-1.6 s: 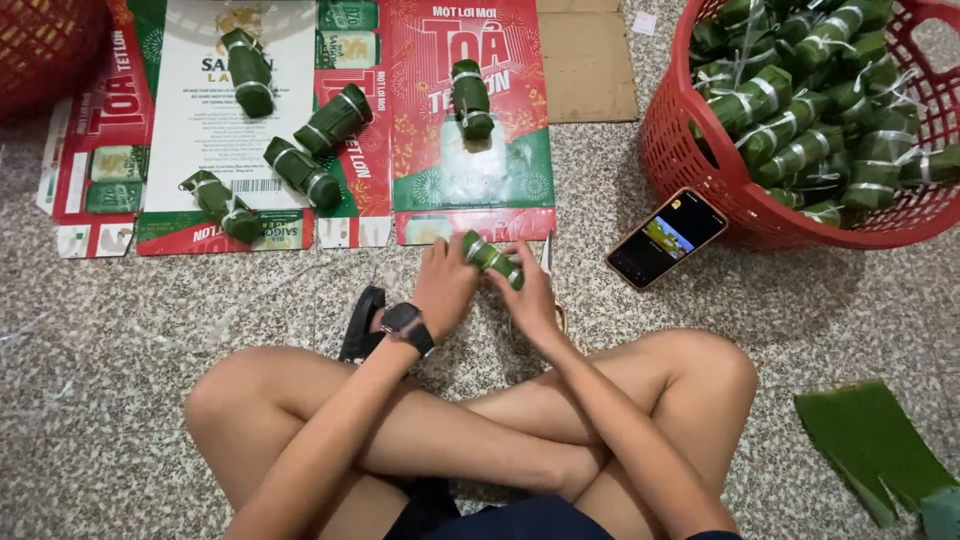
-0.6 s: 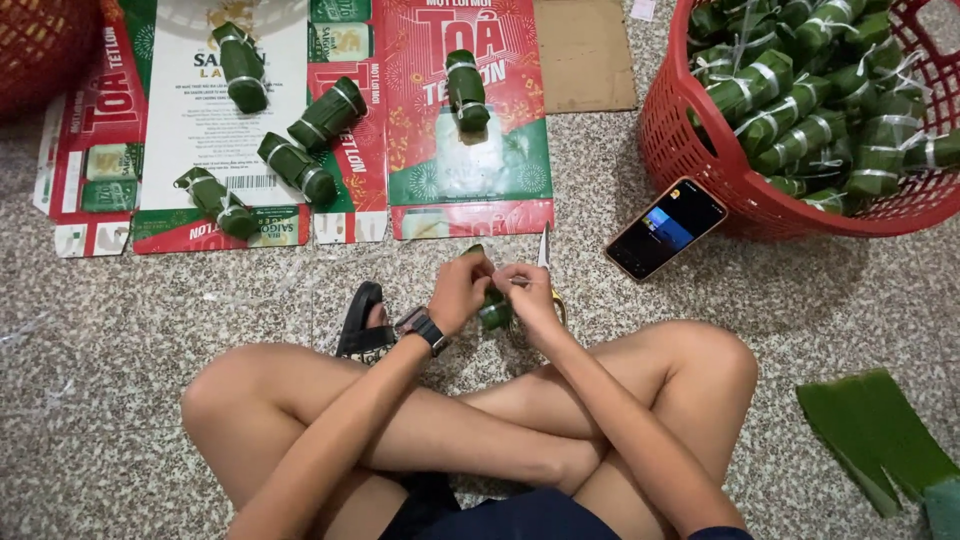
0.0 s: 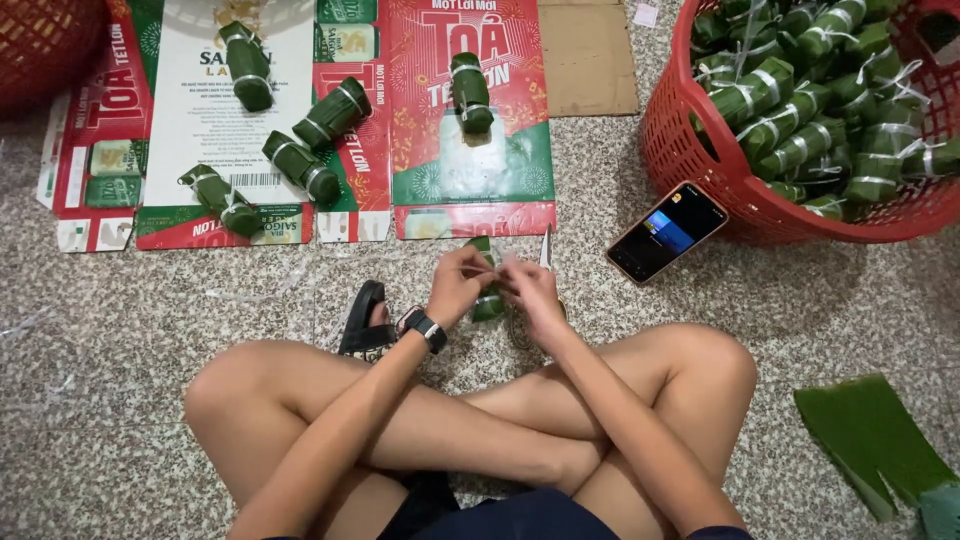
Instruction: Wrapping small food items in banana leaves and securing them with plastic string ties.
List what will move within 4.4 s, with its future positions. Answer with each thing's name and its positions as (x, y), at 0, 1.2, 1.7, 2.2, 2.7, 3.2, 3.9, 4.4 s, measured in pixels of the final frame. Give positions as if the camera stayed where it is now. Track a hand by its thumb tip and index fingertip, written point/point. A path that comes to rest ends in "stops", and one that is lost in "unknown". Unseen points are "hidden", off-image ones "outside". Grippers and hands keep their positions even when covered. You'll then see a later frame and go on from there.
left hand: (492, 277)/(492, 270) (492, 287)/(490, 278) (501, 289)/(505, 279) (503, 282)/(506, 293) (501, 282)/(501, 283) (503, 281)/(503, 278) stops
right hand: (505, 249)/(500, 268) (509, 264)/(515, 268) (504, 267)/(513, 267) (523, 264)/(531, 266) (496, 265)/(497, 266) (513, 260)/(515, 261) (509, 270)/(513, 271) (500, 276)/(500, 263)

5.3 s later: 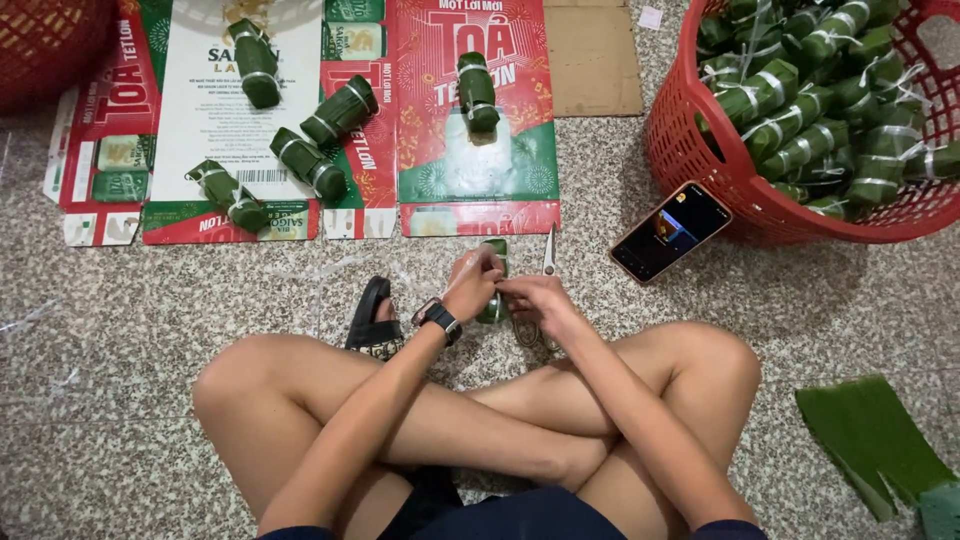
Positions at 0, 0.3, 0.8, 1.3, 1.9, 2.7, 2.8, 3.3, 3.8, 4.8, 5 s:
banana leaf parcel: (492, 282) (492, 278) (491, 272) (490, 277) (491, 280) (505, 278) (503, 276) (495, 257) (488, 244) (463, 280) (463, 280)
clear plastic string: (492, 274) (483, 287) (484, 287) (483, 280) (480, 296) (515, 263) (513, 260) (476, 261) (457, 287) (469, 223) (445, 192)
left hand: (503, 272)/(501, 271) (502, 270)/(499, 272) (490, 274)/(496, 271) (493, 271)/(496, 268) (492, 268)/(489, 272) (498, 285)/(498, 289) (495, 285)/(495, 291) (490, 279)/(485, 270) (506, 256)/(479, 255) (496, 231)/(496, 228) (456, 190)/(460, 186)
right hand: (499, 284)/(504, 285) (496, 287)/(495, 281) (494, 277)/(498, 271) (495, 275)/(499, 274) (502, 282)/(504, 271) (514, 255)/(514, 254) (511, 257)/(512, 255) (489, 273)/(484, 286) (483, 299)/(469, 314) (518, 311)/(539, 314) (526, 304)/(540, 307)

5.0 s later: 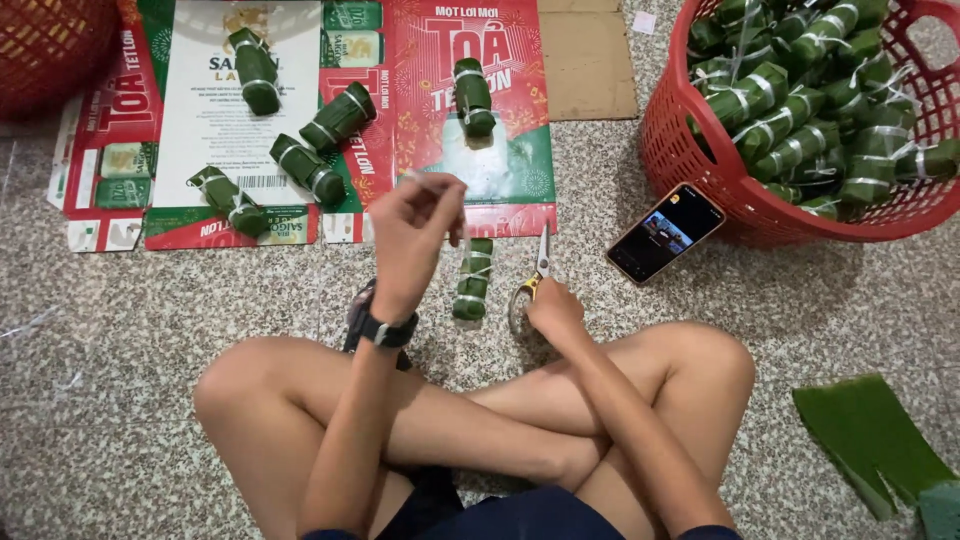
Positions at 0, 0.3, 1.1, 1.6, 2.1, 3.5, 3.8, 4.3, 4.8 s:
gold-handled scissors: (538, 282) (544, 267) (509, 290) (509, 294) (501, 285) (505, 289) (536, 266) (527, 268) (527, 268)
clear plastic string: (449, 192) (369, 185) (283, 209) (300, 243) (461, 338) (492, 406) (431, 275) (494, 260) (433, 235)
left hand: (459, 190)/(463, 186) (377, 169)/(388, 163) (350, 201)/(347, 185) (431, 251)/(435, 230) (540, 320)/(549, 293) (571, 369)/(585, 348) (481, 298)/(490, 281) (478, 258)/(482, 265) (366, 208)/(374, 213)
right hand: (528, 306)/(541, 308) (538, 278)/(560, 287) (501, 334)/(532, 272) (493, 336)/(537, 295) (501, 323)/(535, 297) (541, 288)/(553, 289) (529, 288)/(554, 284) (510, 274)/(481, 271) (517, 267)/(509, 254)

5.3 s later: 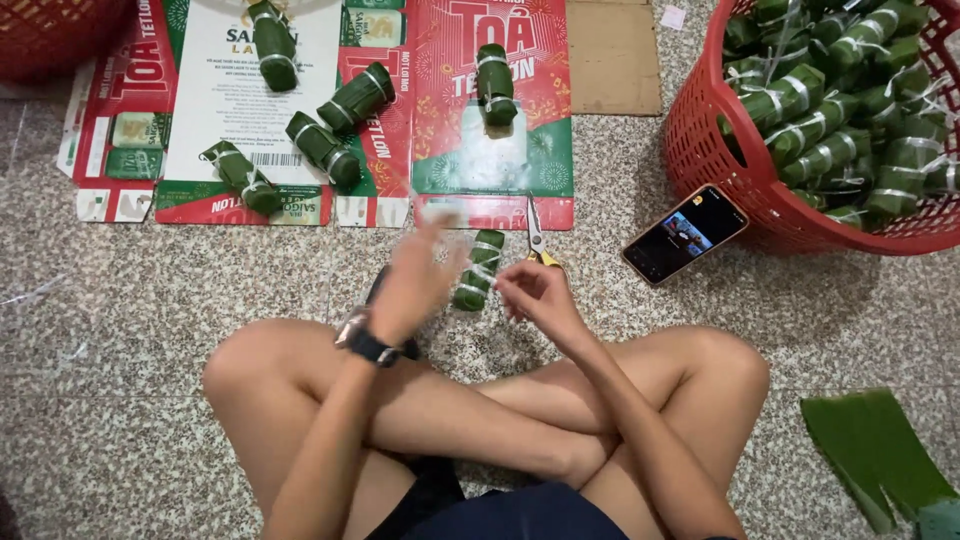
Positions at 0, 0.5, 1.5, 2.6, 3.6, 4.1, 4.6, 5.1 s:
banana leaf parcel: (478, 270) (478, 270) (772, 138) (918, 98) stops
banana leaf parcel: (324, 148) (324, 148) (324, 148) (318, 151) (491, 252) (490, 262) (496, 265) (517, 266)
clear plastic string: (470, 261) (454, 267) (376, 289) (371, 297) (372, 276) (419, 221) (423, 246) (464, 266)
left hand: (462, 240)/(454, 214) (396, 254)/(393, 251) (773, 129)/(758, 90) (329, 156)/(298, 128) (477, 268)/(461, 260) (406, 232)/(418, 234) (419, 243)/(430, 245) (471, 264)/(477, 258)
right hand: (497, 284)/(496, 281) (523, 278)/(520, 278) (462, 355)/(462, 334) (459, 350)/(447, 335) (475, 314)/(478, 307) (457, 288)/(467, 264) (475, 278)/(506, 271) (520, 280)/(515, 237)

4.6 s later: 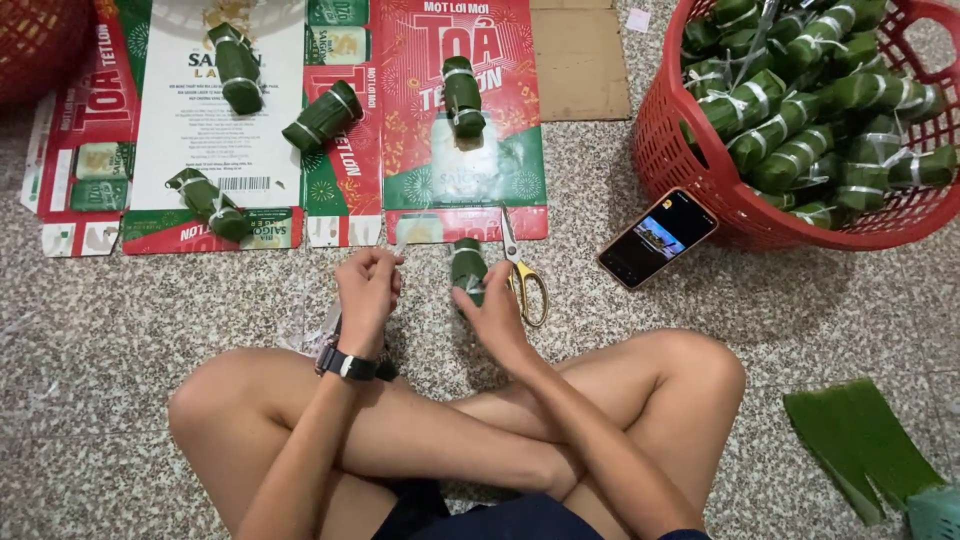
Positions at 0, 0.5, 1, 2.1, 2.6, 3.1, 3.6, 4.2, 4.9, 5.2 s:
banana leaf parcel: (470, 278) (485, 279) (481, 291) (504, 312) (482, 341) (483, 278) (482, 273) (471, 289) stops
clear plastic string: (393, 262) (436, 280) (433, 294) (480, 306) (489, 310) (483, 275) (476, 277) (524, 281) (493, 280) (491, 274)
left hand: (388, 260)/(400, 262) (443, 278)/(450, 271) (464, 291)/(471, 275) (484, 311)/(478, 320) (490, 302)/(490, 286) (460, 296)/(466, 304) (453, 304)/(450, 308) (474, 303)/(487, 294) (484, 284)/(487, 278) (488, 287)/(491, 280)
right hand: (448, 291)/(479, 283) (487, 293)/(483, 249) (486, 300)/(489, 277) (492, 332)/(488, 304) (499, 351)/(497, 304) (494, 278)/(506, 260) (472, 285)/(486, 267) (491, 290)/(494, 286) (494, 277)/(496, 283) (490, 279)/(493, 285)

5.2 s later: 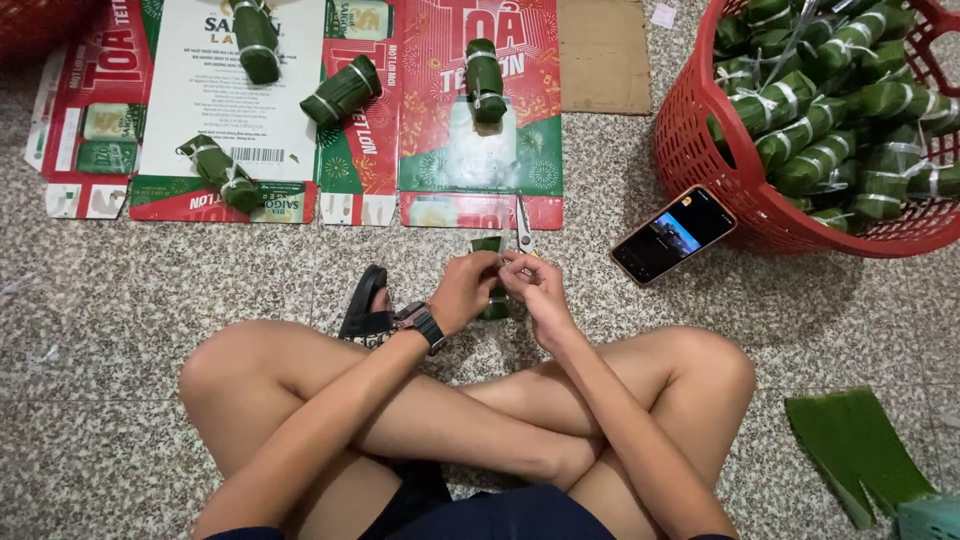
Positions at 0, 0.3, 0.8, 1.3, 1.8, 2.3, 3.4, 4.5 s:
left hand: (498, 276)/(502, 269) (491, 271)/(497, 270) (495, 269)/(500, 275) (496, 268)/(496, 268) (500, 275)/(494, 276) (482, 281)/(490, 267) (490, 275)/(489, 285) (489, 268)/(500, 272)
right hand: (501, 268)/(504, 273) (496, 262)/(496, 268) (510, 263)/(508, 264) (509, 265)/(510, 269) (509, 261)/(510, 261) (495, 273)/(506, 267) (509, 262)/(518, 266) (519, 253)/(526, 258)

